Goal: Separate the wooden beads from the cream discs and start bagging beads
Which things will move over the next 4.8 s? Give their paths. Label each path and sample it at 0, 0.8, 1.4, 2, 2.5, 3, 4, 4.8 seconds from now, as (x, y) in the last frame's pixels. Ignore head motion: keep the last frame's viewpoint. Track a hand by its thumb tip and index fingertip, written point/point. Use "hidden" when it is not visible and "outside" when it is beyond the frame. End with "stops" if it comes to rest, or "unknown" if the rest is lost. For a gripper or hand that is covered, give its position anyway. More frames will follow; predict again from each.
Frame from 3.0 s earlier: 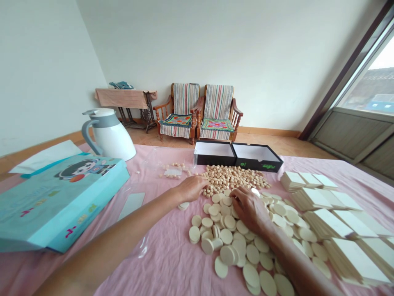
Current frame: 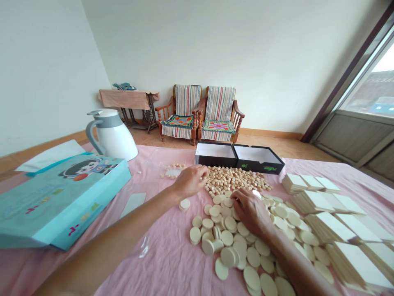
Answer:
small wooden bead: hidden hidden (209, 182) (188, 158) hidden hidden hidden hidden
small wooden bead: hidden hidden hidden hidden hidden hidden (204, 183) (195, 164)
left hand: (203, 179)/(206, 180) (203, 184)/(208, 182) (203, 181)/(205, 181) (185, 161)/(190, 156) (199, 184)/(202, 185) (201, 183)/(203, 185) (203, 190)/(204, 188) (192, 165)/(195, 165)

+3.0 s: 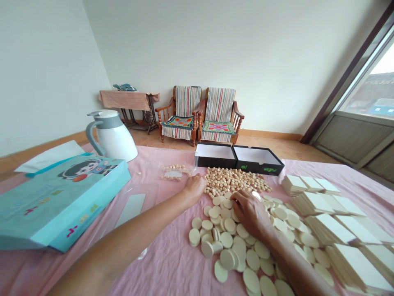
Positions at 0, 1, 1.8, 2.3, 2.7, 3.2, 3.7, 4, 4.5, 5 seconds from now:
small wooden bead: hidden (204, 185) (194, 165) hidden hidden hidden hidden hidden hidden hidden
small wooden bead: hidden hidden hidden hidden (202, 181) (181, 157) hidden hidden hidden hidden
small wooden bead: hidden hidden hidden hidden hidden hidden hidden (205, 183) (180, 156) hidden
left hand: (200, 184)/(202, 186) (203, 192)/(203, 189) (191, 167)/(194, 167) (197, 184)/(203, 187) (196, 186)/(202, 189) (181, 157)/(184, 156) (201, 188)/(204, 189) (200, 188)/(204, 190) (182, 155)/(184, 154) (201, 183)/(205, 186)

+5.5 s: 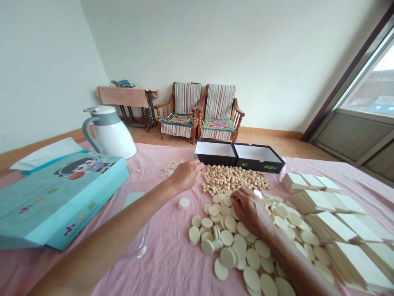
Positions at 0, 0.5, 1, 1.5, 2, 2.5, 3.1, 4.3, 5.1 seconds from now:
small wooden bead: (202, 169) (187, 168) hidden hidden hidden hidden hidden hidden hidden
small wooden bead: hidden hidden hidden (208, 185) (187, 161) hidden hidden hidden hidden
small wooden bead: hidden hidden hidden hidden hidden (206, 182) (185, 157) hidden hidden
left hand: (196, 172)/(201, 173) (188, 167)/(187, 169) (200, 180)/(201, 179) (205, 191)/(207, 191) (191, 162)/(191, 163) (204, 185)/(206, 190) (185, 157)/(188, 158) (190, 162)/(192, 162) (205, 189)/(206, 190)

